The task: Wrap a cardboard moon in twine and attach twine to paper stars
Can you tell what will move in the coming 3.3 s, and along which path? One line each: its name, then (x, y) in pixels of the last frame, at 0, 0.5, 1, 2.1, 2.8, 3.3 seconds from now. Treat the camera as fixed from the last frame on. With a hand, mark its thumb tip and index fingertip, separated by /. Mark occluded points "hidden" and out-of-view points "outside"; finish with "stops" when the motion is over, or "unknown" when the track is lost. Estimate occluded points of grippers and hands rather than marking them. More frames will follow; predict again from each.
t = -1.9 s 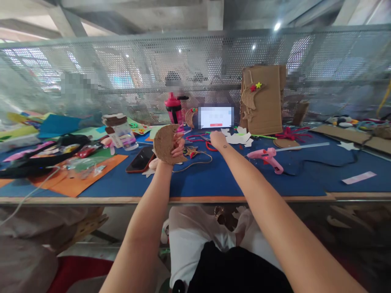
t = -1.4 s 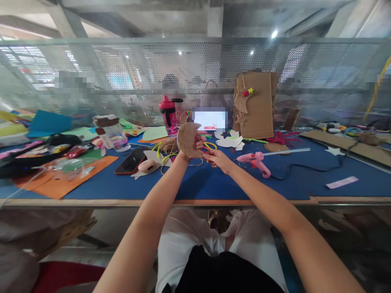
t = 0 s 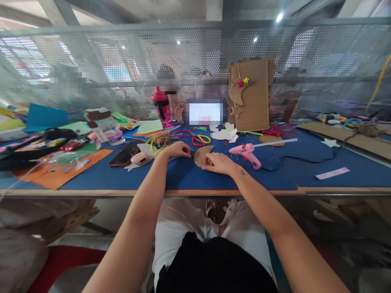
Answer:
bundle of jute twine: (161, 141) (161, 141) (161, 141) (161, 141) (182, 136) (184, 138)
strand of jute twine: (190, 153) (175, 144) (196, 148) (195, 163) (193, 165) (191, 166)
left hand: (191, 158)/(188, 156) (179, 129)/(176, 128) (191, 145)/(191, 143) (165, 134)/(162, 132) (180, 141)/(178, 134) (181, 144)/(180, 138)
right hand: (203, 169)/(206, 165) (202, 160)/(206, 161) (202, 156)/(202, 154) (212, 142)/(214, 152) (206, 147)/(210, 157) (205, 148)/(209, 158)

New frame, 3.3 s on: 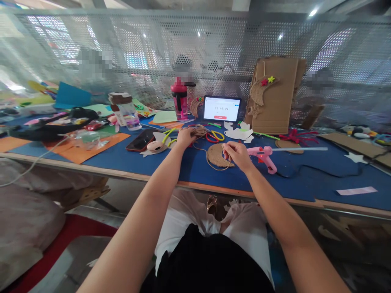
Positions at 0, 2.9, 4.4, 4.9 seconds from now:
bundle of jute twine: (199, 132) (162, 133) stops
strand of jute twine: (208, 160) (202, 151) hidden hidden
white paper star: hidden (187, 114) (224, 124) (225, 124)
left hand: (195, 137)/(194, 131) (184, 121)/(183, 119) unknown
right hand: (222, 144)/(224, 154) (214, 149)/(213, 147) (227, 128)/(225, 138) (227, 128)/(226, 137)

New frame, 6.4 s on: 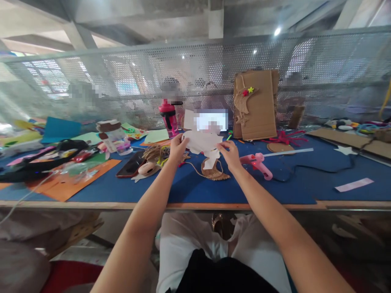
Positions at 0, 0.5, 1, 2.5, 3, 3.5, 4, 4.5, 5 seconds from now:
white paper star: (206, 142) (207, 139) (207, 140) (207, 140) (207, 140) (207, 140) (207, 140) (207, 141) (169, 129)
white paper sheet with cutouts: (200, 140) (205, 138) (205, 138) (204, 138) (205, 139) (204, 138) (204, 138) (204, 139) (164, 126)
right hand: (216, 144)/(217, 146) (217, 144)/(219, 148) (216, 146)/(226, 137) (218, 143)/(218, 142) (218, 144)/(217, 143) (217, 144)/(215, 143) (217, 144)/(216, 143) (216, 145)/(216, 142) (215, 145)/(217, 149)

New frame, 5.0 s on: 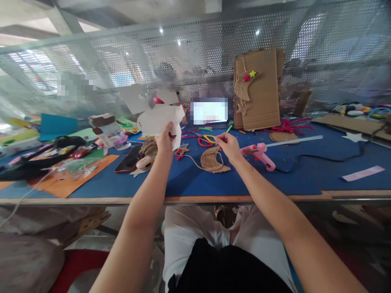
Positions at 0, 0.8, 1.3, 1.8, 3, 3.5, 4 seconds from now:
red and yellow scissors: (205, 140) (202, 136) (205, 151) (204, 156) stops
white paper star: (164, 120) (173, 120) (169, 118) (174, 122) (177, 121) (178, 121) hidden
white paper sheet with cutouts: (158, 118) (165, 117) (161, 116) (168, 119) (171, 119) (171, 119) hidden
left hand: (170, 123)/(165, 122) (177, 124)/(169, 122) (173, 123)/(165, 120) (183, 125)/(177, 125) (186, 127)/(182, 131) (187, 127)/(180, 128) unknown
right hand: (213, 137)/(216, 141) (202, 138)/(205, 136) (201, 141)/(199, 151) (201, 149)/(195, 159) (203, 150)/(200, 163) (203, 151)/(203, 163) (200, 151)/(203, 163)

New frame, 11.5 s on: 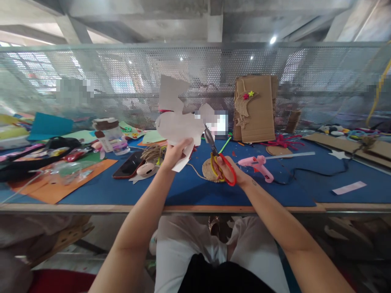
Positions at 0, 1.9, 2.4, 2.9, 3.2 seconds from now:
red and yellow scissors: (218, 160) (215, 166) stops
white paper star: (185, 130) (173, 137) (176, 138) stops
white paper sheet with cutouts: (180, 125) (168, 129) (173, 130) stops
left hand: (193, 139)/(190, 141) (170, 148)/(166, 138) (176, 150)/(174, 143) (174, 146)/(171, 137) (178, 148)/(176, 143)
right hand: (217, 158)/(219, 173) (207, 170)/(218, 176) (211, 175)/(217, 176) stops

